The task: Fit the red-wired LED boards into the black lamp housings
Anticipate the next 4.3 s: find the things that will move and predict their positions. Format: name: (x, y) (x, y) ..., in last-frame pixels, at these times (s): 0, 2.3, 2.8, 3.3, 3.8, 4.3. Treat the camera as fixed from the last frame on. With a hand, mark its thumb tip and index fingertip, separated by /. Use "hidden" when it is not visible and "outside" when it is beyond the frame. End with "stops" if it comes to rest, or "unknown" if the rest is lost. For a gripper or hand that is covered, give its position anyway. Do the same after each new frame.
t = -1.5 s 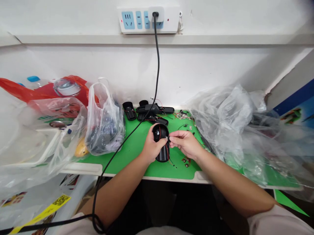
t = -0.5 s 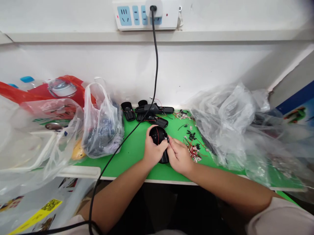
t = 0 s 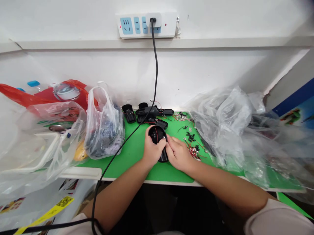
black lamp housing: (148, 112) (143, 113) (141, 95) (166, 113) (181, 146) (167, 134)
right hand: (167, 146)/(161, 139) (151, 119)/(146, 109) (142, 100)/(144, 92) (171, 105)/(169, 110) (175, 136)/(182, 140) (200, 134)/(193, 139)

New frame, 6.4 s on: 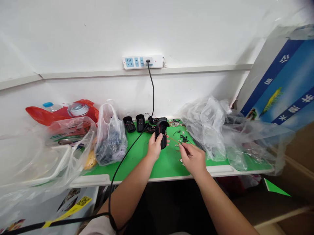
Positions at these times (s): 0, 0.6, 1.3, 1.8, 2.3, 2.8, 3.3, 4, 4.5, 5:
black lamp housing: (161, 134) (162, 134) (165, 136) (166, 136) (166, 137) (166, 137) (162, 140) (161, 142) stops
red-wired LED board: (177, 143) (177, 143) (169, 135) (170, 135) (170, 135) (168, 135) (162, 141) (161, 145) (159, 147) (158, 146)
left hand: (163, 134)/(163, 133) (162, 135)/(163, 132) (167, 138)/(166, 132) (168, 138)/(167, 133) (168, 138)/(167, 133) (167, 137)/(167, 133) (166, 136)/(163, 135) stops
right hand: (182, 147)/(180, 146) (181, 144)/(177, 143) (171, 138)/(168, 139) (171, 138)/(169, 140) (171, 138)/(169, 140) (170, 138)/(168, 138) (165, 147)/(163, 142) (181, 131)/(179, 132) (180, 132)/(180, 133) (172, 132)/(173, 132)

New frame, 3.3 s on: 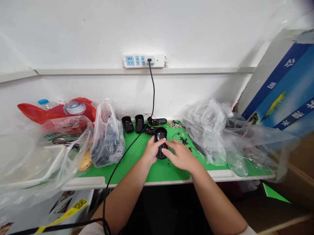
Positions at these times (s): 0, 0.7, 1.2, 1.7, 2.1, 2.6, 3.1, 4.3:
red-wired LED board: (161, 143) (160, 147) (158, 150) (157, 149) (159, 146) (159, 146) (159, 145) (156, 139)
small black switch button: hidden hidden hidden (172, 134) (168, 138) (167, 139) (167, 138) (162, 139)
left hand: (165, 139)/(163, 137) (164, 139)/(161, 137) (165, 140)/(162, 138) (164, 141)/(160, 137) (163, 139)/(158, 135) (163, 138)/(157, 134) (163, 138)/(157, 134) (161, 139)/(155, 131)
right hand: (164, 150)/(162, 144) (181, 134)/(178, 134) (180, 134)/(180, 135) (172, 134)/(173, 134) (169, 139)/(166, 135) (169, 139)/(167, 136) (168, 137)/(166, 135) (162, 140)/(162, 146)

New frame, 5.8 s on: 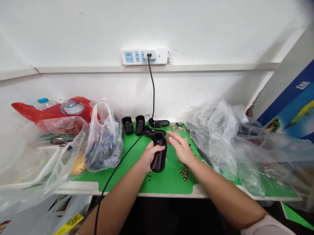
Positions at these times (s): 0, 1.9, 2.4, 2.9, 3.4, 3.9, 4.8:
black lamp housing: (153, 133) (152, 133) (166, 115) (172, 121) (155, 136) (150, 138) (149, 139)
right hand: (168, 139)/(164, 134) (157, 140)/(156, 125) (161, 128)/(165, 115) (167, 131)/(167, 125) (158, 146)/(156, 132) (169, 128)/(167, 128) (157, 139)/(157, 135)

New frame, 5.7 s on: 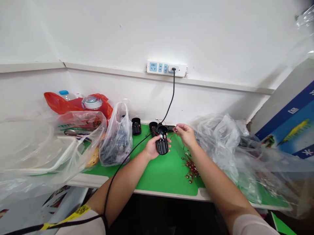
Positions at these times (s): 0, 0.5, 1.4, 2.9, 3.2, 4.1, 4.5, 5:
red-wired LED board: (175, 131) (174, 136) (171, 136) (172, 134) (172, 134) (162, 136) (163, 140) (165, 138)
left hand: (160, 135)/(167, 135) (161, 134)/(163, 134) (161, 134)/(167, 133) (166, 141)/(165, 137) (164, 139)/(164, 133) (160, 137)/(164, 134) (160, 140)/(164, 134) (170, 142)/(169, 134)
right hand: (176, 128)/(176, 126) (175, 134)/(175, 134) (171, 137)/(170, 135) (173, 135)/(173, 132) (176, 133)/(176, 131) (172, 138)/(169, 133) (170, 146)/(166, 142) (166, 140)/(161, 139)

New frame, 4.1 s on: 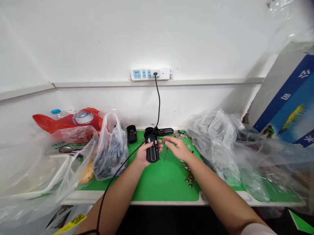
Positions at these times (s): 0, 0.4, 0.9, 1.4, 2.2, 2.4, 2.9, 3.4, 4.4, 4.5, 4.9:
black lamp housing: (152, 148) (153, 146) (162, 148) (162, 149) (160, 147) (160, 148) (158, 153) (157, 153) (156, 152) stops
red-wired LED board: (156, 142) (158, 146) (159, 144) (163, 144) (161, 144) (161, 144) (161, 149) (158, 149) (154, 145) stops
small black switch button: hidden hidden hidden hidden hidden hidden (180, 141) (164, 148) (161, 147) stops
left hand: (154, 143)/(158, 140) (154, 146)/(157, 140) (165, 147)/(164, 139) (166, 148)/(165, 140) (162, 146)/(162, 141) (162, 146)/(163, 141) (164, 149)/(161, 145) (161, 149)/(158, 142) (161, 147)/(156, 144) stops
right hand: (166, 143)/(162, 138) (165, 152)/(161, 148) (160, 146)/(156, 146) (163, 143)/(163, 150) (189, 150)/(193, 151) (190, 150)/(191, 150) (179, 142)/(181, 144) (166, 148)/(166, 146) (161, 147)/(161, 151) (160, 149)/(159, 155) (161, 154)/(157, 150)

